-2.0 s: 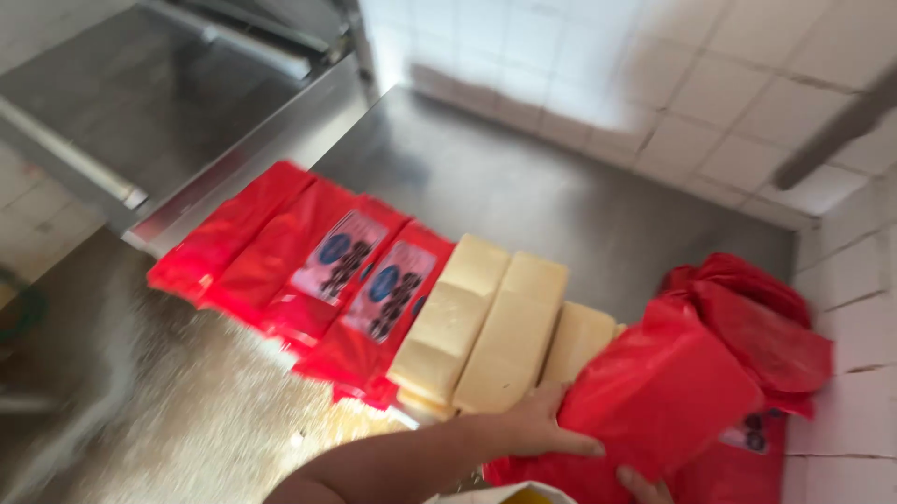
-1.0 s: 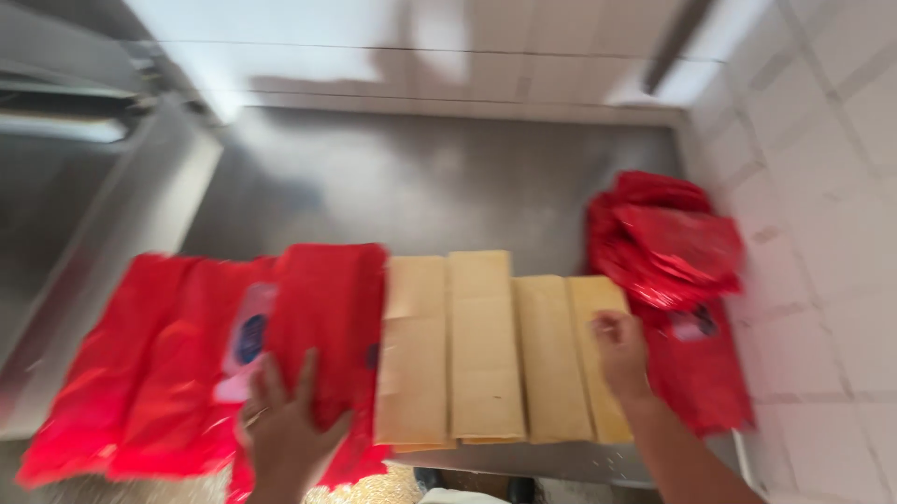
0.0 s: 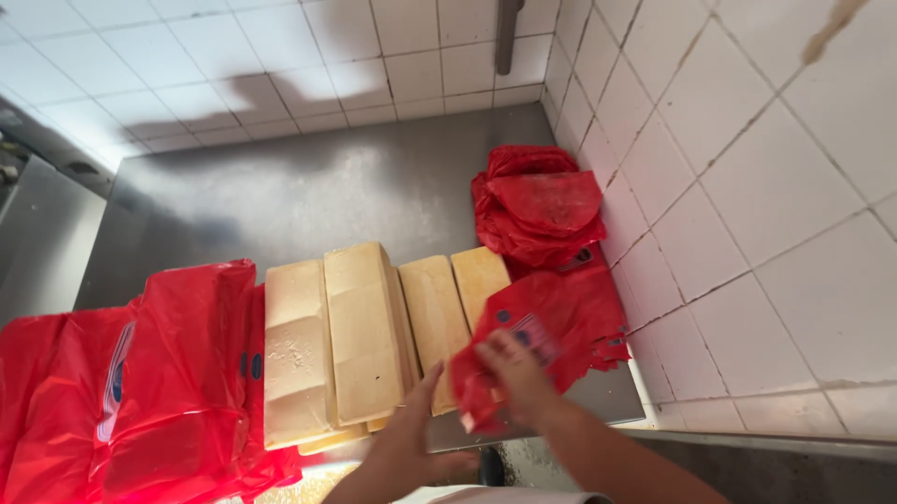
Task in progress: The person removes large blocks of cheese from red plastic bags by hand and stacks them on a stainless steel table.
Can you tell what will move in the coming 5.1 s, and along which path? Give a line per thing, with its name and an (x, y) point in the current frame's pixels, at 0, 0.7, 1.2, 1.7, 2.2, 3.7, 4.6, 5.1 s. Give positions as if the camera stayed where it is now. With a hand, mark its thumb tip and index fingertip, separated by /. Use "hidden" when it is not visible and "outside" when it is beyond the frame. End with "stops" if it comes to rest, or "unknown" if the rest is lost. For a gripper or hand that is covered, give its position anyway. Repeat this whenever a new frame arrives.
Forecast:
red plastic bag: (530, 343) (513, 403) (450, 452) outside (21, 450) (49, 444) (84, 431) (69, 435)
left hand: (468, 451)/(435, 363) (513, 468)/(475, 457) (412, 431)/(423, 431) (202, 455)/(200, 485) (210, 420)/(197, 448) (220, 439)/(207, 456) (233, 443)/(228, 457) (221, 443)/(217, 455)
right hand: (483, 339)/(491, 348) (516, 432)/(508, 409) (506, 436)/(497, 429) (385, 374)/(390, 369) (386, 367)/(396, 366) (478, 488)/(468, 459) (405, 396)/(405, 391) (420, 390)/(420, 390)

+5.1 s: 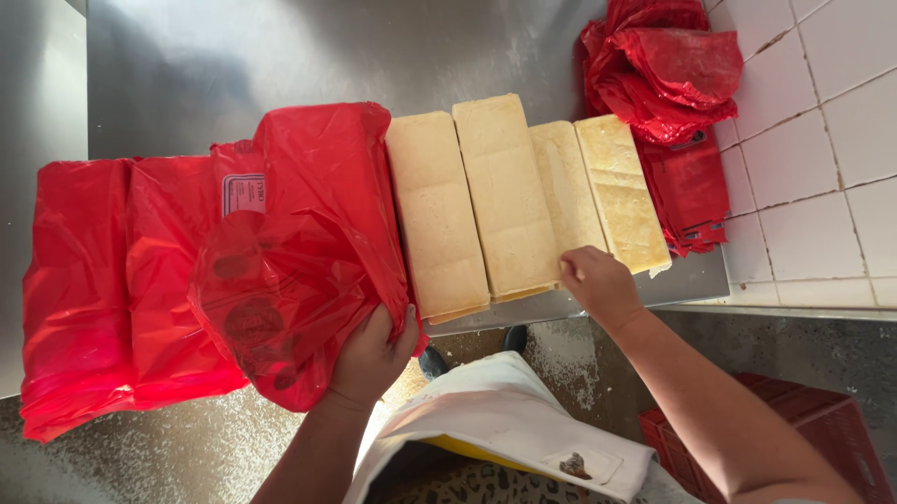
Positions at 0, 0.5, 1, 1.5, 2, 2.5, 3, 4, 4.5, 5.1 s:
red plastic bag: (294, 301) (291, 303) (288, 307) (285, 301) (289, 299) (435, 189) (472, 123) (567, 117) (609, 119) (661, 131)
pale yellow cheese block: (506, 193) (506, 193) (506, 193) (506, 193) (504, 205) (615, 216) (623, 142) (685, 159) (660, 206) (673, 245)
left hand: (410, 313)/(402, 325) (411, 312)/(402, 324) (411, 312)/(400, 328) (410, 312)/(391, 331) (407, 297)/(393, 314) (630, 218)/(571, 158) (634, 53)/(599, 64) (746, 103)/(669, 98) (694, 199)/(633, 121) (698, 244)/(648, 188)
right hand: (565, 267)/(567, 267) (544, 255)/(547, 253) (533, 251)/(547, 252) (578, 280)/(573, 288) (537, 232)/(536, 217) (701, 221)/(650, 244) (671, 310)/(660, 270) (795, 169)/(782, 154) (704, 275)/(696, 251) (693, 130)/(716, 124)

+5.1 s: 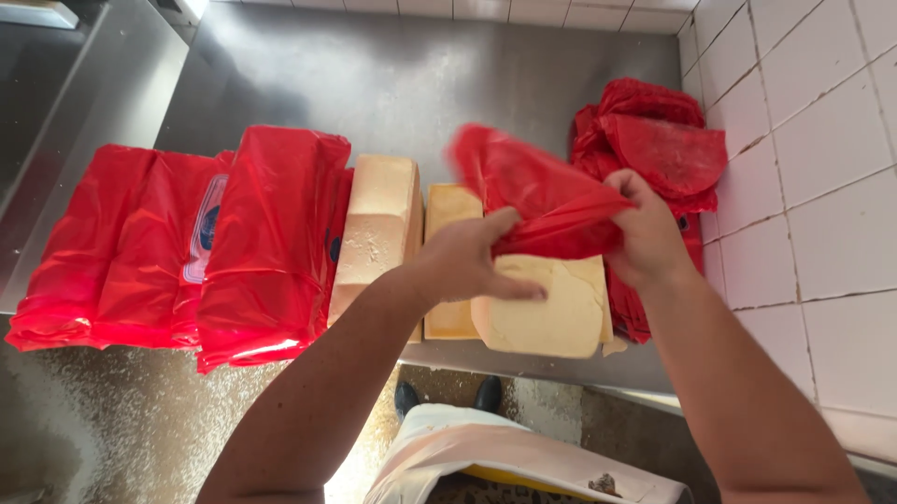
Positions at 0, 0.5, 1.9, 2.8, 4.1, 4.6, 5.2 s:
red plastic bag: (540, 196) (547, 244) (470, 233) (189, 240) (178, 214) stops
red plastic bag: hidden (654, 268) (654, 268) (654, 268) (646, 267) (588, 268) (582, 292)
left hand: (539, 302)/(518, 244) (492, 332)/(472, 310) (416, 294)/(394, 222) (149, 241)/(151, 230) (533, 363)/(520, 300) (530, 336)/(512, 329) (474, 333)/(482, 312)
right hand: (585, 203)/(608, 201) (573, 341)/(599, 319) (473, 306)/(467, 271) (143, 344)/(137, 318) (589, 273)/(594, 274) (560, 343)/(590, 277) (586, 352)/(571, 346)

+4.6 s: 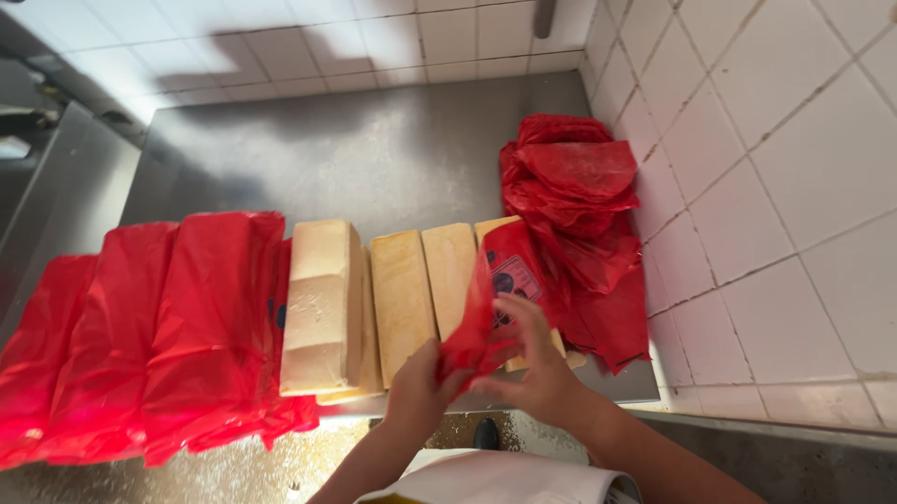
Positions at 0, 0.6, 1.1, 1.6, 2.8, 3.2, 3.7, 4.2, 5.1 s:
red plastic bag: (505, 301) (499, 326) outside (95, 437) (229, 316) (241, 318) (243, 327) (242, 337) (280, 294)
pale yellow cheese block: (321, 308) (321, 308) (321, 308) (319, 305) (335, 273) (363, 273) (374, 276) (368, 283) (366, 294)
left hand: (465, 377)/(447, 373) (405, 384)/(407, 363) (180, 440)/(200, 437) (215, 385)/(214, 389) (320, 224)/(303, 218) (346, 230)/(323, 223) (349, 245)/(324, 231) (349, 251)/(323, 242) (350, 282)/(339, 255)
right hand: (476, 381)/(494, 312) (509, 384)/(496, 380) (407, 362)/(405, 361) (374, 324)/(375, 321) (403, 332)/(422, 274) (417, 299)/(424, 262) (453, 312)/(440, 292) (399, 325)/(398, 276) (492, 335)/(486, 317)

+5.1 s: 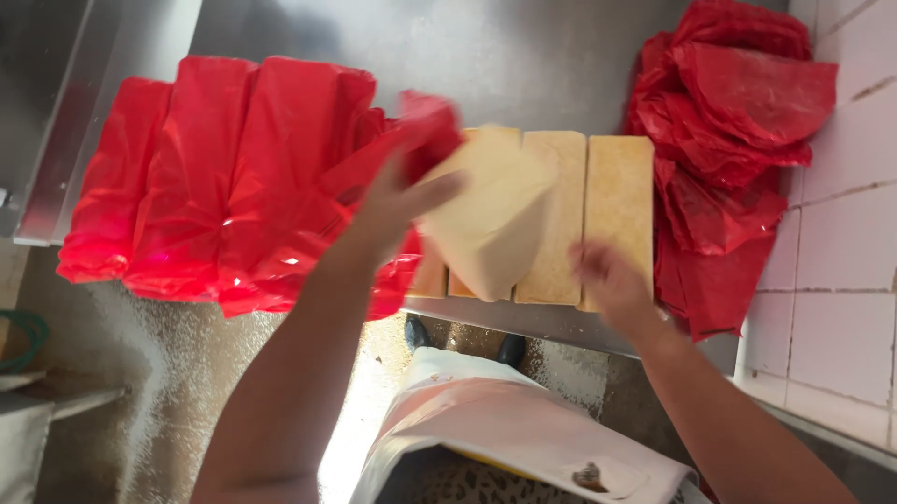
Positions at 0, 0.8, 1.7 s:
red plastic bag: (378, 182) (403, 235) (504, 214)
pale yellow cheese block: (488, 210) (520, 306) hidden
left hand: (465, 188)/(452, 149) (480, 299)/(482, 238) (481, 342)/(457, 325)
right hand: (581, 273)/(581, 252) (540, 217)/(528, 159) (574, 306)/(584, 280)

